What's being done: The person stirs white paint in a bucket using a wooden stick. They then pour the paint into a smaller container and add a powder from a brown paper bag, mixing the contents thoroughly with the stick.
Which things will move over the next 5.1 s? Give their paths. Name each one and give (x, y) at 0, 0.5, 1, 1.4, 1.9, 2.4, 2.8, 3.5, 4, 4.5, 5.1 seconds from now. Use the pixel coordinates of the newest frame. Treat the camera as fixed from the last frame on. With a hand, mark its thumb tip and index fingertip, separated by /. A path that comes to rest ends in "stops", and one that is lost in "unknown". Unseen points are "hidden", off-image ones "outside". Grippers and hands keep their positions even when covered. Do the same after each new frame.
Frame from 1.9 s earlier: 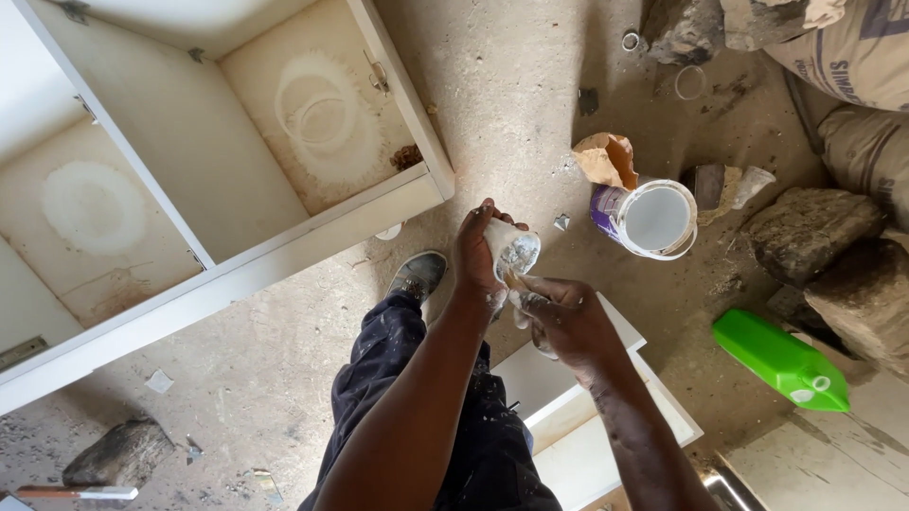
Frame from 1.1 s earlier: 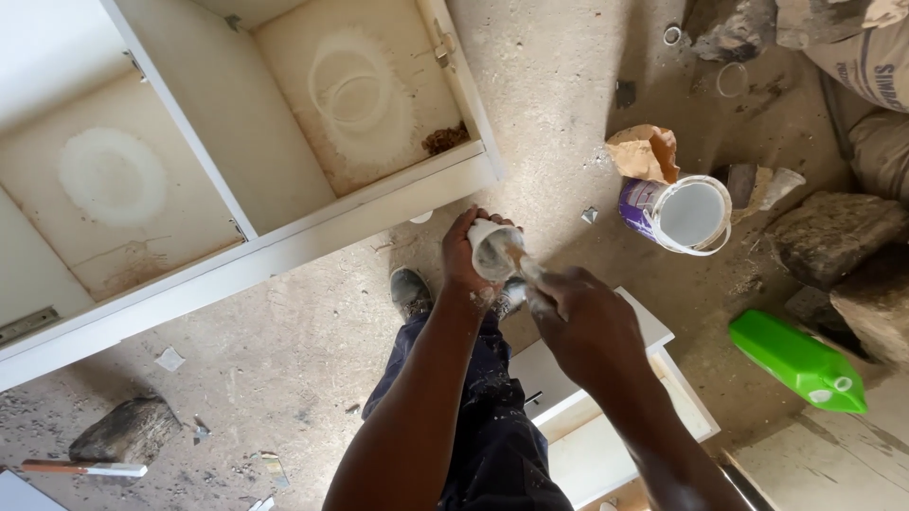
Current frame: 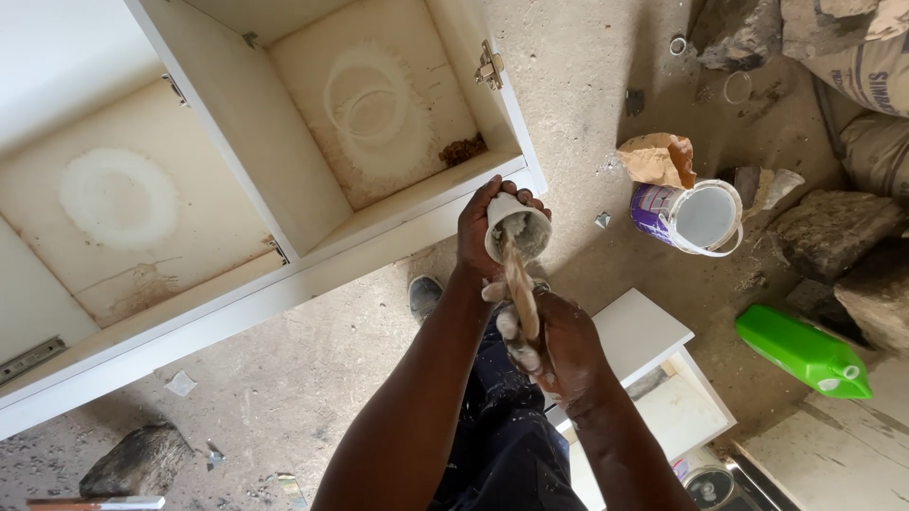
small white plastic cup: (517, 230) (513, 246) (494, 266) (476, 261) (485, 258) (466, 263) (439, 258) (413, 219) (526, 90) (454, 136) (354, 209)
flat wooden stirring stick: (521, 291) (519, 303) (500, 315) (488, 309) (492, 308) (477, 303) (451, 294) (451, 253) (578, 111) (490, 158) (387, 223)
left hand: (498, 181)/(513, 192) (497, 207)/(508, 220) (479, 229)/(487, 240) (460, 226)/(474, 237) (469, 224)/(481, 235) (449, 231)/(463, 240) (415, 235)/(430, 239) (374, 195)/(393, 198) (482, 77)/(505, 72) (418, 143)/(444, 130) (317, 210)/(348, 189)
right hand: (531, 284)/(504, 301) (518, 264)/(521, 260) (494, 277)/(495, 273) (486, 276)/(490, 273) (480, 274)/(470, 268) (462, 279)/(449, 284) (420, 283)/(420, 274) (397, 217)/(397, 227) (536, 48)/(534, 49) (449, 93)/(451, 96) (324, 216)/(336, 203)

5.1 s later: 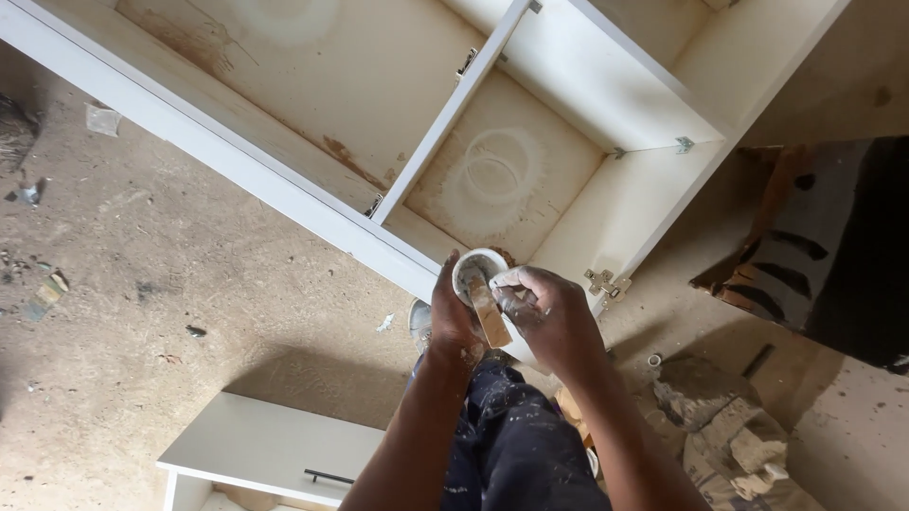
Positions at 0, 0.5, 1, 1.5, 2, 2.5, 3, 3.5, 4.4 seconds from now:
small white plastic cup: (480, 277) (472, 255) (545, 308) (528, 316) (562, 312) (647, 275) (796, 176) outside outside
flat wooden stirring stick: (487, 311) (492, 285) (576, 331) (564, 335) (598, 341) (678, 312) (828, 212) outside outside
left hand: (461, 248)/(491, 262) (445, 242)/(472, 242) (511, 305)/(529, 300) (494, 323)/(510, 309) (533, 303)/(548, 291) (612, 265)/(642, 263) (769, 155)/(787, 162) outside outside
right hand: (493, 290)/(500, 285) (492, 262)/(491, 255) (573, 290)/(570, 287) (557, 340)/(555, 335) (613, 328)/(601, 323) (739, 277)/(734, 276) outside outside outside

